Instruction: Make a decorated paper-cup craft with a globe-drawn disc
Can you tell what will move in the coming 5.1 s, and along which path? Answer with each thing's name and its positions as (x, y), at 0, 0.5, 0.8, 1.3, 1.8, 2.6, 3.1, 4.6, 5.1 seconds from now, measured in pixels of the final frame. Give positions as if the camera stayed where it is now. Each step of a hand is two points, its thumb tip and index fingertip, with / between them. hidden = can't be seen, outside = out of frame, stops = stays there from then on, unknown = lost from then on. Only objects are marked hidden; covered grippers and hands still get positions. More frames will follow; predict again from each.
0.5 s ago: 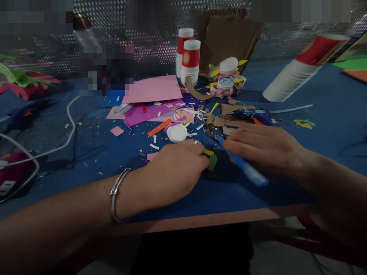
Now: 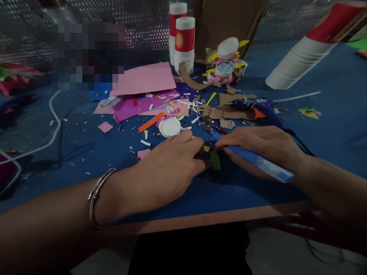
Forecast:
blue pen: (252, 158) (270, 151) (282, 138) (276, 141) (274, 145) (272, 146) (276, 148) (273, 148) (229, 148)
left hand: (196, 166)/(198, 173) (211, 198)/(217, 181) (210, 195)/(221, 175) (221, 199)/(227, 177) (216, 201)/(223, 177) (217, 197)/(224, 176) (214, 200)/(224, 176) (218, 198)/(223, 178) (212, 159)/(208, 146)
right hand: (226, 151)/(213, 150) (228, 145)/(218, 143) (235, 136)/(227, 141) (231, 142)/(231, 148) (228, 145)/(228, 152) (229, 146)/(230, 153) (231, 148)/(232, 154) (232, 142)/(226, 146) (232, 139)/(215, 139)

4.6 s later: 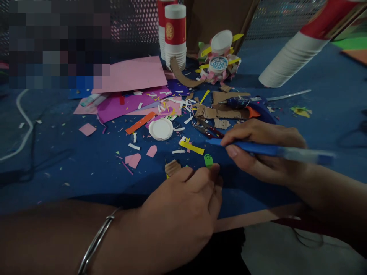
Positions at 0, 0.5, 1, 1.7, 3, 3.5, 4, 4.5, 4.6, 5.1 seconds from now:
blue pen: (270, 150) (228, 151) (217, 152) stops
small brown cardboard disc: (173, 168) (173, 168) (173, 168) (173, 168) (173, 168) (173, 168) (178, 149) (183, 126) (183, 125) (181, 122)
white paper-cup base: (161, 128) (161, 128) (161, 129) (162, 126) (163, 114) (158, 134) (159, 141) stops
left hand: (214, 205)/(218, 182) (207, 163)/(202, 149) (165, 139)/(161, 121) (168, 136)/(163, 116) (171, 130)/(161, 110) (170, 143)/(156, 125) (174, 169)/(174, 170) (193, 132)/(186, 129) (192, 135)/(186, 124) (188, 130)/(183, 114)
right hand: (228, 145)/(221, 150) (227, 141)/(209, 141) (242, 119)/(232, 115) (250, 113)/(254, 108) (196, 132)/(189, 130) (198, 130)/(190, 129) (242, 108)/(236, 109) (245, 118)/(267, 110) (245, 118)/(266, 110) (250, 115)/(272, 115)

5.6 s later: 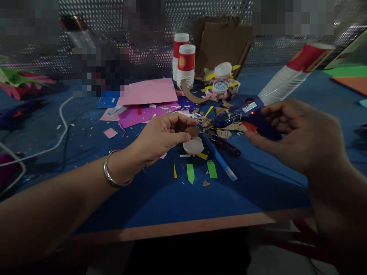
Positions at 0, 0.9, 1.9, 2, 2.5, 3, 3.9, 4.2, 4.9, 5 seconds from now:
green paper strip with pen drawing: (212, 169) (212, 169) (212, 169) (212, 169) (212, 169) (212, 169) (211, 169) (211, 169) (216, 145) (215, 145)
small brown cardboard disc: (193, 132) (194, 133) (194, 133) (195, 132) (195, 126) (193, 125) (193, 130) (193, 130) (200, 140) (201, 141)
left hand: (196, 138)/(197, 125) (195, 136)/(197, 126) (195, 133)/(196, 125) (195, 132)/(196, 124) (193, 128)/(193, 119) (192, 129)/(192, 119) (191, 134)/(190, 122) (192, 135)/(191, 123) (203, 146)/(202, 137) (202, 148)/(203, 138)
right hand: (243, 137)/(257, 120) (247, 130)/(259, 116) (250, 128)/(258, 119) (250, 128)/(259, 118) (250, 124)/(262, 120) (217, 164)/(217, 157) (211, 172)/(208, 161) (210, 171)/(210, 161) (206, 146)/(218, 144) (204, 146)/(218, 145)

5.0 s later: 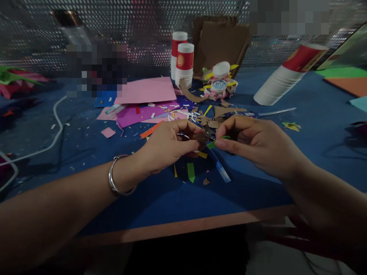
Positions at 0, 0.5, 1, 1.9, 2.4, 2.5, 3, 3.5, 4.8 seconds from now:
green paper strip with pen drawing: (217, 143) (216, 141) (216, 141) (218, 134) (217, 133) (217, 134) (214, 134) (203, 124) (188, 120)
small brown cardboard disc: (201, 140) (205, 148) hidden hidden hidden hidden hidden (209, 138) (200, 127)
left hand: (202, 147)/(203, 137) (211, 154)/(207, 144) (219, 154)/(208, 146) (218, 147)/(203, 134) (222, 149)/(204, 139) (220, 150)/(204, 142) (215, 146)/(203, 140) (221, 139)/(196, 135) (209, 131)/(199, 119)
right hand: (205, 144)/(219, 144) (205, 141)/(217, 140) (204, 142)/(217, 142) (206, 146)/(214, 140) (206, 143)/(217, 149) (205, 141)/(218, 149) (205, 143)/(216, 150) (210, 140)/(215, 145) (242, 132)/(256, 121)

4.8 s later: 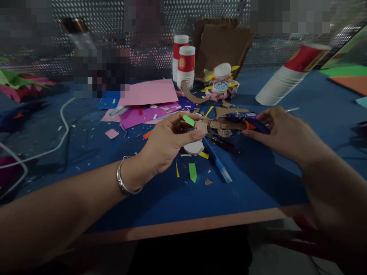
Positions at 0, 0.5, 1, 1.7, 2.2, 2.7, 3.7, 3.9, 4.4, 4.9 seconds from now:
dark blue hot glue gun: (251, 121) (254, 116) (248, 116) (248, 114) (249, 113) (250, 112) (256, 122) (255, 125) (252, 128) (252, 128)
green paper strip with pen drawing: (189, 121) (188, 121) (190, 120) (193, 120) (193, 122) (196, 122) (184, 114) (182, 113) (178, 110) (177, 110)
small brown cardboard disc: (201, 128) (200, 127) (199, 127) (199, 128) (200, 128) (201, 129) (198, 118) (196, 117) (192, 114) (190, 113)
left hand: (211, 132)/(201, 120) (211, 135)/(201, 121) (211, 133)/(201, 121) (211, 135)/(202, 122) (208, 137)/(202, 122) (212, 137)/(202, 124) (208, 127)/(197, 110) (205, 125)/(193, 109) (198, 122)/(189, 106) (198, 120)/(188, 106)
right hand: (244, 133)/(258, 121) (252, 129)/(264, 118) (251, 132)/(259, 123) (252, 131)/(259, 126) (254, 128)/(260, 126) (253, 127)/(260, 125) (251, 131)/(263, 123) (249, 131)/(258, 121) (192, 177)/(191, 167) (191, 178)/(187, 159)

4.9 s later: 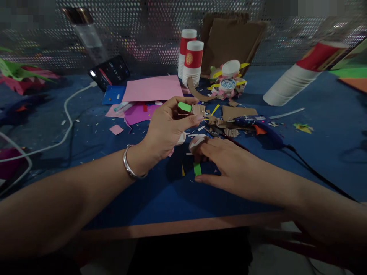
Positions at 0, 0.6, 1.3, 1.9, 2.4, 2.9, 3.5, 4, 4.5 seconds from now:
green paper strip with pen drawing: (185, 107) (189, 108) (200, 116) (199, 121) (199, 121) (204, 121) (204, 117) (201, 121) (193, 134)
plain pointed green paper strip: (197, 169) (212, 132) (216, 131) (218, 131) (218, 131) (221, 134) (221, 132) (216, 131) hidden
small brown cardboard disc: (198, 111) (202, 115) (210, 126) (211, 128) (211, 128) (214, 128) (214, 124) (212, 125) (206, 133)
white paper-cup base: (198, 141) (198, 141) (198, 141) (198, 141) (198, 141) (196, 141) (194, 141) (194, 134) (202, 140)
left hand: (206, 118)/(197, 104) (209, 124)/(203, 106) (217, 138)/(216, 120) (230, 138)/(213, 124) (225, 141)/(211, 110) (232, 143)/(212, 113) (196, 140)/(190, 125) (197, 149)/(192, 130) (205, 153)/(206, 135)
right hand: (196, 177)/(192, 158) (213, 134)/(212, 127) (210, 137)/(217, 123) (208, 140)/(216, 128) (210, 135)/(215, 131) (210, 133)/(217, 136) (215, 129)/(223, 131) (213, 131)/(220, 132) (216, 139)/(208, 140)

